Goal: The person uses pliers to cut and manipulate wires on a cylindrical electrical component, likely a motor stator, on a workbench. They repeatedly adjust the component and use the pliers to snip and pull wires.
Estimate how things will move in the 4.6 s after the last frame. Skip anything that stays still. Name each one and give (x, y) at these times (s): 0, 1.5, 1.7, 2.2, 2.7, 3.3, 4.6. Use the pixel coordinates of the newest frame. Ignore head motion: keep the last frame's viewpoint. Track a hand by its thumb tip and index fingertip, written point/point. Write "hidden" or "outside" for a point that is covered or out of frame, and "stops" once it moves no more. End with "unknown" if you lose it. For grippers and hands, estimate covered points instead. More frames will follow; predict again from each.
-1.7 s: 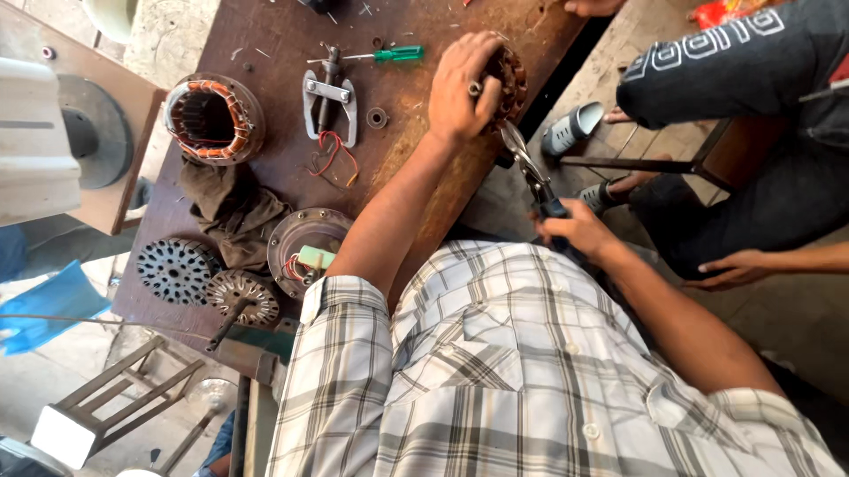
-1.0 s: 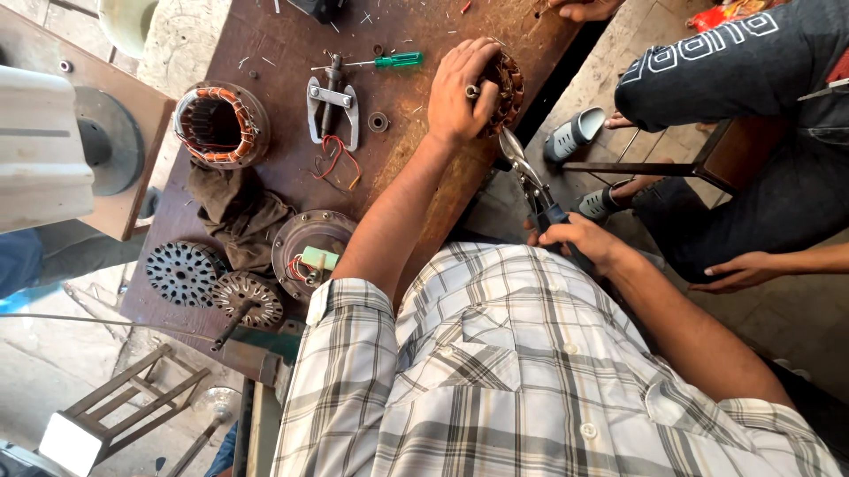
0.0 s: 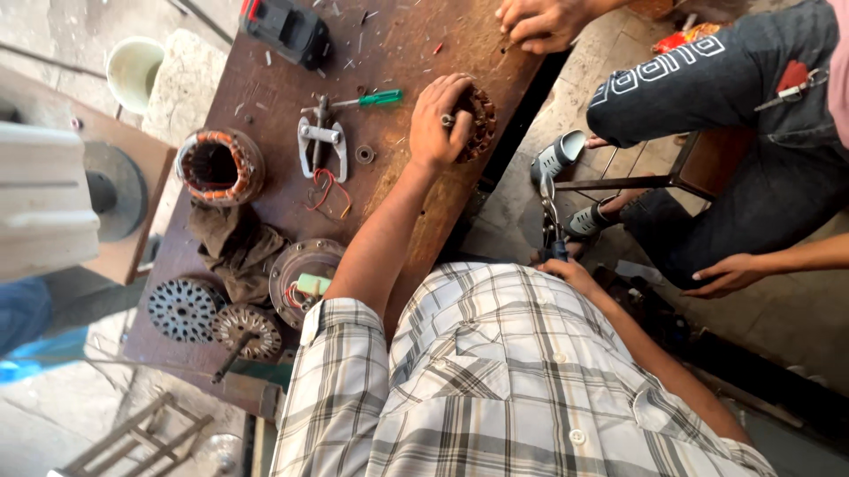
metal snips with dark handles: (552, 223) (524, 206) (520, 208) (518, 204) (516, 204) (515, 193) (518, 221)
left hand: (465, 113)/(466, 79) (465, 112)/(469, 76) (464, 114)/(467, 78) (463, 116)/(465, 80) (464, 115)/(463, 81) (469, 117)/(469, 79) (455, 116)/(441, 82)
right hand: (539, 267)/(533, 270) (556, 270)/(533, 225) (552, 272)/(527, 234) (548, 261)/(532, 215) (543, 258)/(523, 225) (523, 244)/(530, 241) (532, 267)/(533, 251)

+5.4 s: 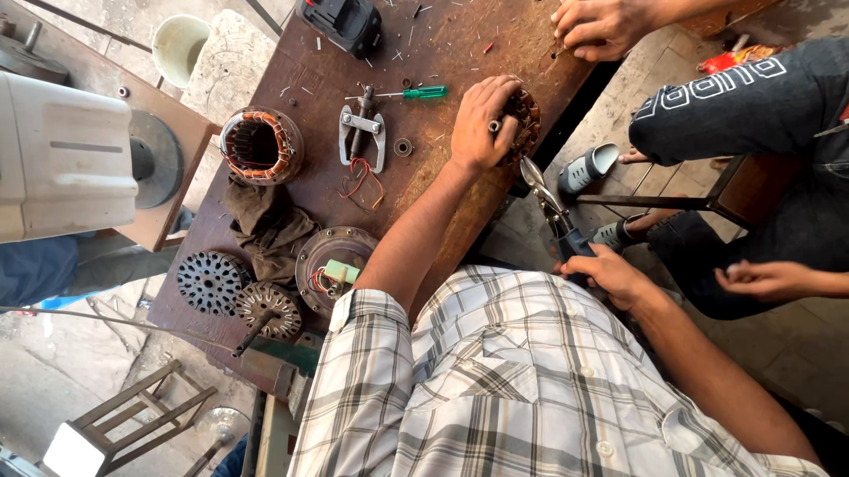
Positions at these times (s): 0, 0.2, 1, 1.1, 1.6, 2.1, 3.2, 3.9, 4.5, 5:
metal snips with dark handles: (552, 209) (552, 210) (544, 203) (548, 206) (548, 213) (548, 195) (554, 205) (547, 203) (532, 203) (518, 208)
round copper-wound stator with shaft: (511, 122) (512, 122) (513, 119) (511, 120) (509, 120) (512, 113) (512, 118) (507, 119) (493, 119) (496, 126)
right hand: (568, 267)/(556, 259) (568, 265)/(558, 258) (547, 251)/(550, 251) (549, 246)/(556, 247) (559, 264)/(547, 254) (552, 247)/(552, 242) (564, 260)/(558, 257) (550, 247)/(560, 245) (535, 258)/(539, 261) (520, 253)/(530, 254)

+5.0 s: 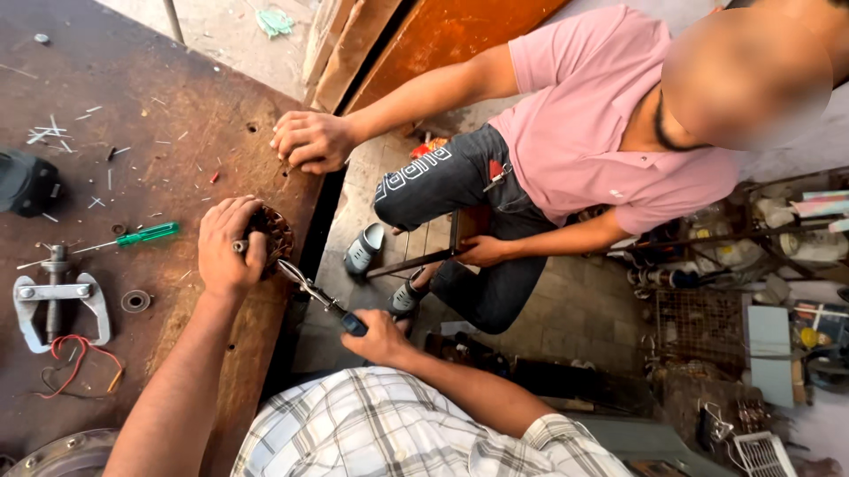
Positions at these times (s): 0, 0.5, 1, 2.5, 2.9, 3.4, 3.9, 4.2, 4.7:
metal snips with dark handles: (322, 298) (346, 293) (346, 284) (346, 288) (351, 294) (345, 287) (365, 305) (377, 302) (411, 312)
round copper-wound stator with shaft: (260, 240) (265, 229) (278, 229) (274, 230) (270, 229) (274, 230) (266, 235) (255, 227) (250, 229)
left hand: (259, 232)/(258, 201) (265, 227)/(255, 197) (283, 229)/(274, 197) (274, 227)/(259, 194) (272, 231)/(262, 198) (274, 230)/(265, 198) (268, 229)/(255, 197) (253, 220)/(240, 190) (252, 238)/(191, 203)
right hand: (343, 340)/(353, 335) (376, 341)/(364, 334) (370, 325)/(364, 315) (361, 326)/(368, 321) (374, 337)/(362, 330) (365, 330)/(364, 328) (384, 338)/(386, 318) (380, 330)/(391, 307) (407, 337)/(422, 329)

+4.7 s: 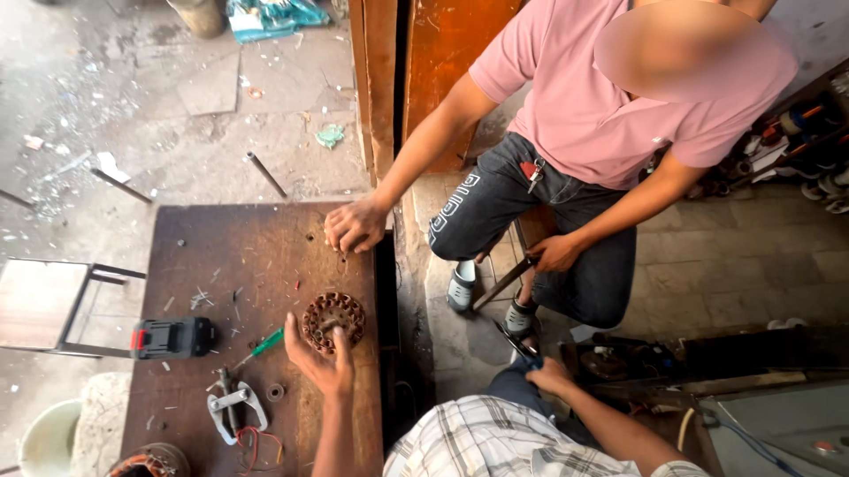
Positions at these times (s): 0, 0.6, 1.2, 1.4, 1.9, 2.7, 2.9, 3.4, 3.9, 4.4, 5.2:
metal snips with dark handles: (520, 348) (438, 353) (418, 355) (415, 354) (415, 352) (422, 366) (427, 351) (422, 350) (424, 354) (442, 366) (425, 338)
round copper-wound stator with shaft: (333, 322) (354, 324) (359, 309) (361, 305) (362, 306) (373, 307) (369, 309) (367, 308) (366, 309) (341, 326) (359, 313)
left hand: (337, 329)/(290, 318) (355, 314)/(336, 294) (366, 313)/(340, 287) (366, 313)/(339, 286) (364, 314)/(336, 288) (372, 315)/(353, 285) (369, 318)/(351, 289) (370, 317)/(349, 287) (368, 323)/(344, 294) (335, 387)/(303, 358) (382, 340)/(321, 294)
right hand: (522, 374)/(538, 362) (471, 384)/(465, 383) (454, 371)/(440, 395) (449, 379)/(430, 398) (450, 378)/(425, 396) (449, 405)/(440, 403) (458, 387)/(438, 381) (458, 380)/(429, 389) (442, 390)/(426, 385) (469, 399)/(456, 383) (448, 374)/(432, 360)

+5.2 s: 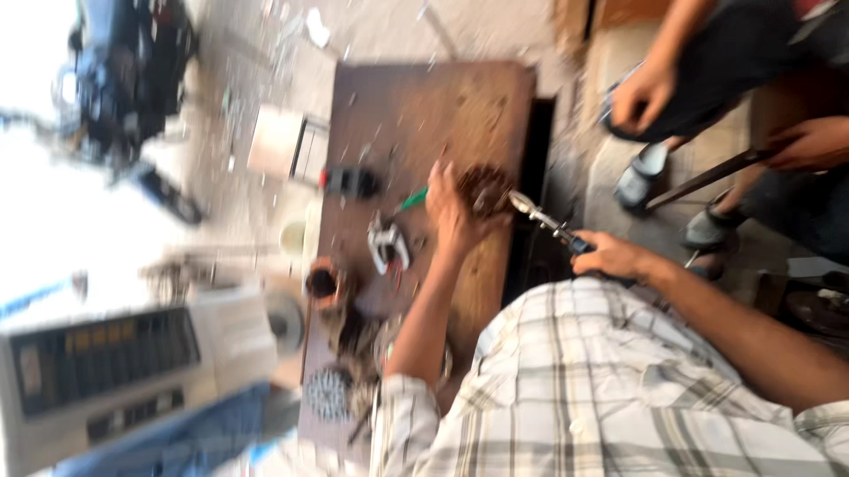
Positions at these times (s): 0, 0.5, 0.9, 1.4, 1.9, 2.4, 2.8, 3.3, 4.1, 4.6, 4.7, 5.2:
metal snips with dark handles: (553, 227) (552, 231) (548, 241) (546, 240) (545, 224) (545, 235) (556, 230) (532, 234) (535, 242) (534, 229) (530, 232) (551, 235)
round copper-wound stator with shaft: (484, 191) (491, 195) (493, 193) (492, 198) (488, 191) (490, 209) (479, 193) (472, 193) (473, 197) (486, 196) (487, 198) (474, 192)
left hand: (505, 221)/(449, 167) (514, 229)/(480, 163) (510, 228)/(486, 166) (514, 226)/(486, 167) (512, 220)/(474, 168) (510, 230)/(454, 201) (505, 216)/(491, 210) (493, 212)/(490, 213) (475, 216)/(479, 206) (479, 218)/(488, 212) (480, 219)/(489, 213) (455, 258)/(461, 259)
right hand: (571, 267)/(556, 250) (578, 270)/(568, 263) (577, 278)/(566, 276) (571, 271)/(555, 251) (569, 251)/(564, 219) (568, 259)/(563, 213) (588, 272)/(571, 258) (563, 277)/(547, 266) (561, 282)/(544, 264) (558, 269)/(530, 252) (552, 268)/(530, 251) (574, 281)/(555, 257)

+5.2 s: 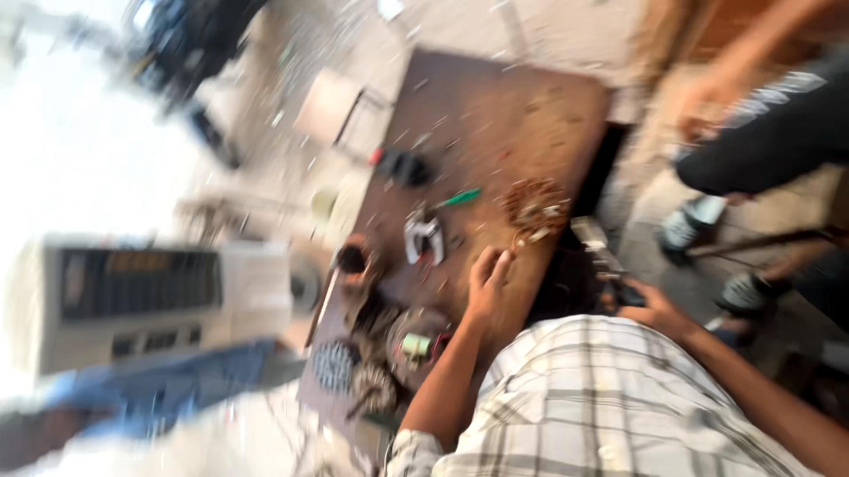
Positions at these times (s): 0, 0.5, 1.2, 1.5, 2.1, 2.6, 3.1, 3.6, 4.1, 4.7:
metal snips with dark handles: (604, 264) (637, 269) (639, 274) (650, 273) (609, 262) (652, 195) (539, 284) (527, 238) (527, 235) (537, 235)
left hand: (503, 258)/(508, 262) (556, 245)/(552, 226) (562, 217)/(556, 218) (547, 248)/(539, 247) (529, 235)/(522, 214) (498, 213)/(488, 208) (518, 256)/(512, 235) (559, 274)/(541, 229) (560, 269)/(549, 229) (571, 260)/(557, 224)
right hand: (615, 314)/(601, 286) (643, 319)/(628, 290) (639, 319)/(627, 289) (646, 313)/(636, 282) (608, 300)/(600, 275) (642, 258)/(629, 222) (558, 296)/(576, 232) (558, 282)/(578, 214) (550, 283)/(570, 214) (568, 293)/(579, 223)

